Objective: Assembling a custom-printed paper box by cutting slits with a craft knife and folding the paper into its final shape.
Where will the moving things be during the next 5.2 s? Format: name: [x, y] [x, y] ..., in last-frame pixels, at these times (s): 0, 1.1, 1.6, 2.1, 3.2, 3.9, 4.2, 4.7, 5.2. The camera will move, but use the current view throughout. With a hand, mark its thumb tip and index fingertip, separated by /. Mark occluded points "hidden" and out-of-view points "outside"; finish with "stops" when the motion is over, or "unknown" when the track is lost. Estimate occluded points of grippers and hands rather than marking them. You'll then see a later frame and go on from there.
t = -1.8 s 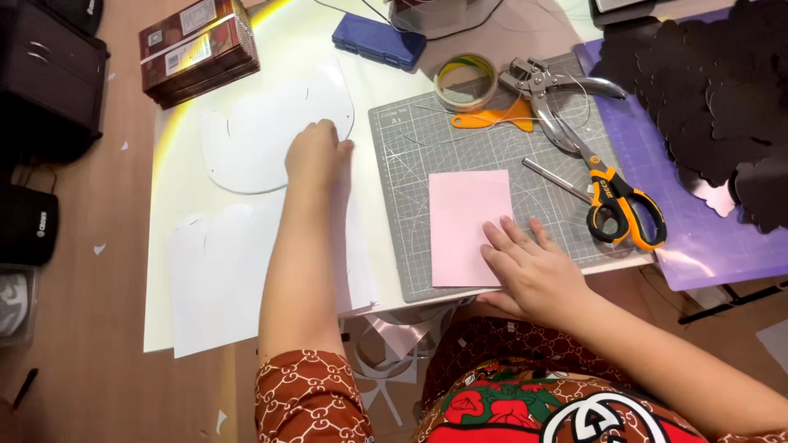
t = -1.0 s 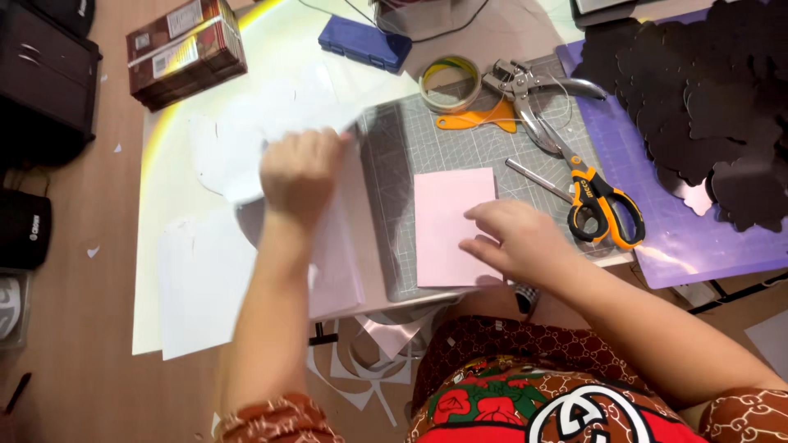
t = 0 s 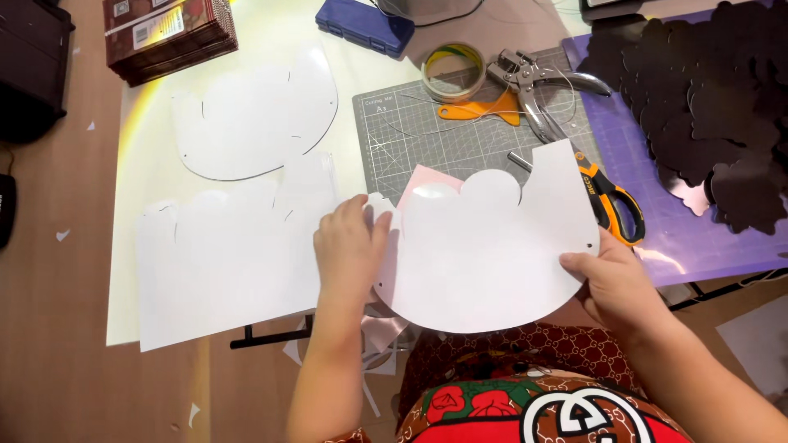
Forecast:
curved paper cutout with red floral print and white back: [483, 256] [460, 242] [460, 242] [460, 242] [460, 242] [455, 240] [458, 227] [443, 245] [434, 240]
folded pink paper: [433, 182] [433, 182] [433, 182] [433, 182] [433, 182] [433, 182] [433, 182] [432, 178] [425, 169]
left hand: [384, 215]/[365, 201] outside unknown
right hand: [564, 258]/[556, 221] outside outside outside unknown

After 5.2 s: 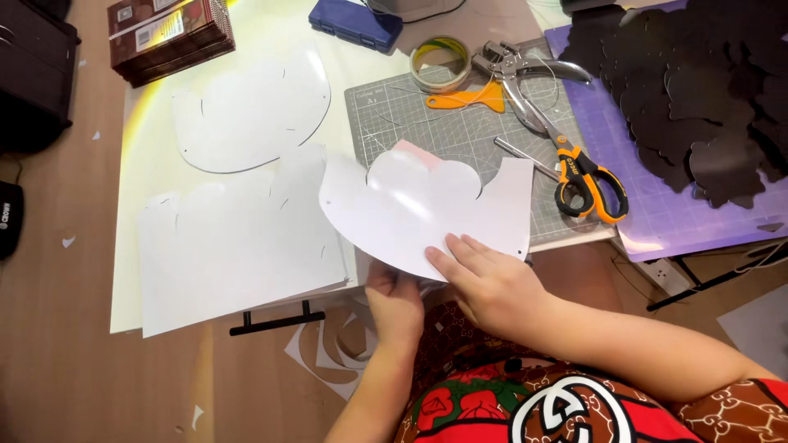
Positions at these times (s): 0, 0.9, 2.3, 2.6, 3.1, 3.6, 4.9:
curved paper cutout with red floral print and white back: [425, 219] [381, 205] [432, 198] [432, 197] [409, 190] [414, 170] [408, 166]
folded pink paper: [416, 155] [406, 111] [407, 222] [411, 220] [394, 215] [383, 162] [377, 157]
silver craft knife: [529, 160] [529, 160] [529, 160] [529, 160] [529, 160] [529, 160] [547, 145]
orange and black scissors: [575, 162] [575, 162] [575, 162] [575, 162] [575, 162] [559, 134] [575, 157]
left hand: [413, 251]/[405, 236] [398, 247]/[400, 239] [350, 222]/[333, 188] [369, 219]/[331, 185] [363, 197]/[345, 146] [358, 131]/[369, 80] [416, 253]/[412, 213]
right hand: [450, 281]/[427, 254] [423, 309]/[400, 260] [413, 288]/[412, 251] [407, 291]/[404, 265] [469, 224]/[466, 208] [547, 167]/[556, 165] [529, 134]/[512, 165]

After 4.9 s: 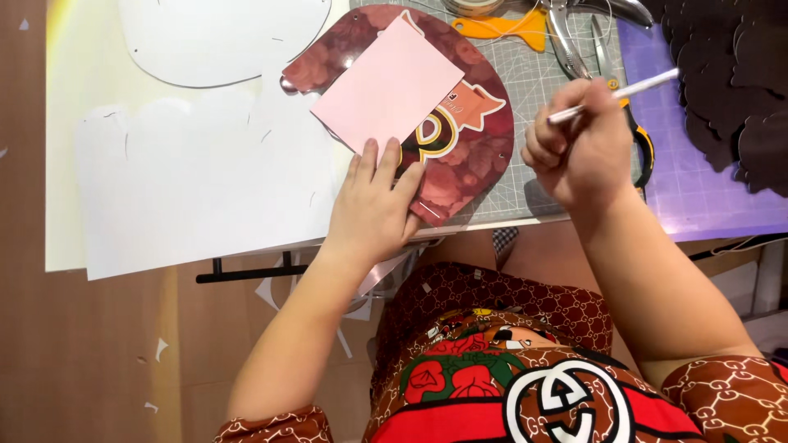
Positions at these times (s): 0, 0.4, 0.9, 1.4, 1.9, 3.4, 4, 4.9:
curved paper cutout with red floral print and white back: [421, 105] [414, 92] [413, 91] [406, 92] stops
folded pink paper: [387, 89] [382, 84] [373, 89] [354, 82] stops
silver craft knife: [613, 96] [592, 108] [548, 163] [534, 178] [534, 191] [524, 203] stops
left hand: [420, 211]/[421, 164] [420, 173]/[450, 141] [442, 193]/[448, 152] [442, 190]/[444, 146] [444, 192]/[444, 145] [436, 188]/[442, 146] stops
right hand: [592, 80]/[561, 118] [536, 111]/[532, 95] [480, 176]/[477, 161] [475, 190]/[476, 184] [471, 191]/[481, 188] [466, 195]/[481, 197] [467, 194]/[484, 198] [469, 192]/[493, 194]

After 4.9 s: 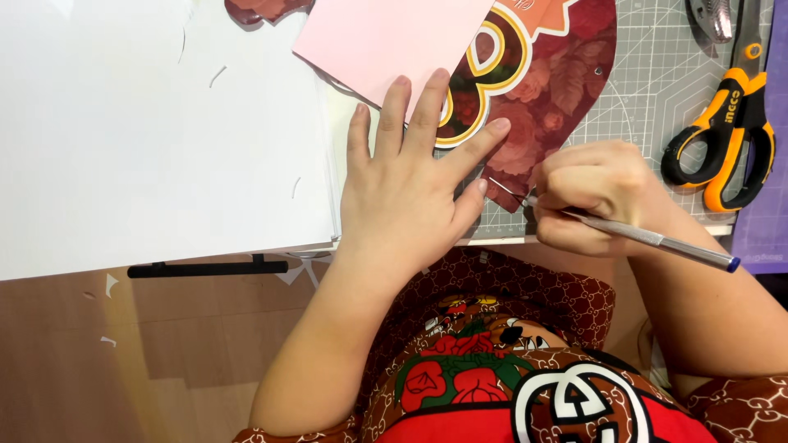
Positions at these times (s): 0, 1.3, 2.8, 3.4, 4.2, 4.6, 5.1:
silver craft knife: [628, 230] [613, 214] [627, 228] [635, 231] [666, 212] [649, 221] [649, 231]
left hand: [479, 180]/[500, 121] [479, 181]/[502, 120] [479, 181]/[500, 119] [479, 181]/[500, 119] [496, 186]/[503, 117] [498, 190]/[504, 115] [498, 192]/[503, 115]
right hand: [534, 198]/[575, 212] [520, 198]/[543, 196] [533, 197]/[565, 210] [535, 196]/[575, 210] [574, 204]/[580, 194] [554, 201]/[551, 198] [548, 212]/[559, 202]

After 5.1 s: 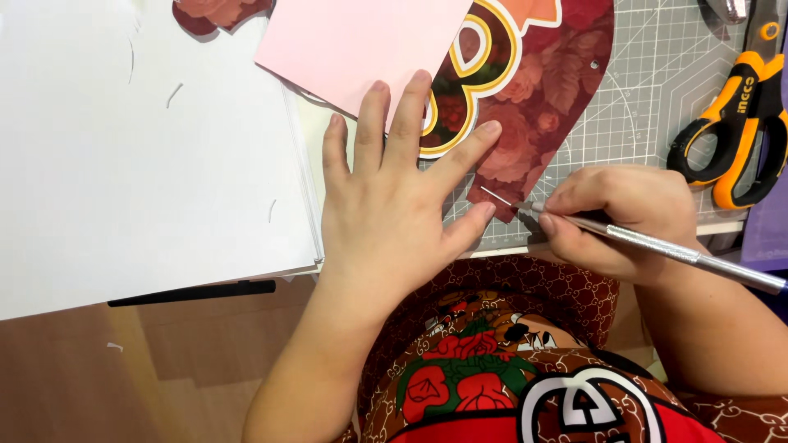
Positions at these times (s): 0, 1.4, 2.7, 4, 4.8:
silver craft knife: [653, 245] [604, 262] [609, 244] [608, 277] [576, 268]
left hand: [489, 204]/[490, 123] [490, 205]/[492, 126] [464, 193]/[488, 125] [469, 198]/[498, 122] [500, 197]/[465, 114]
right hand: [543, 223]/[555, 212] [521, 222]/[554, 229] [507, 208]/[526, 202] [524, 258]/[551, 220] [531, 215]/[531, 203]

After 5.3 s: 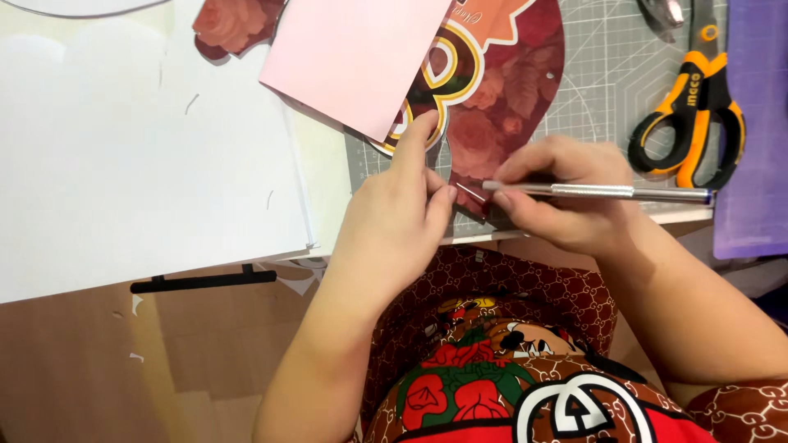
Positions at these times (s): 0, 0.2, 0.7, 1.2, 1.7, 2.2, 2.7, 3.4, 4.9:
silver craft knife: [593, 191] [588, 201] [582, 206] [581, 205] [580, 206] [579, 207] [575, 210] [568, 215] [578, 226]
left hand: [446, 192]/[436, 121] [444, 191]/[438, 119] [447, 193]/[445, 131] [443, 195]/[447, 136] [444, 193]/[449, 139] [445, 190]/[452, 152] [445, 193]/[453, 151] [454, 202]/[453, 166] [452, 199]/[452, 168]
right hand: [502, 195]/[501, 182] [496, 201]/[502, 191] [490, 203]/[496, 195] [489, 203]/[494, 197] [488, 203]/[494, 198] [488, 204]/[493, 198] [484, 204]/[494, 200] [482, 206]/[490, 200] [484, 207]/[502, 208]

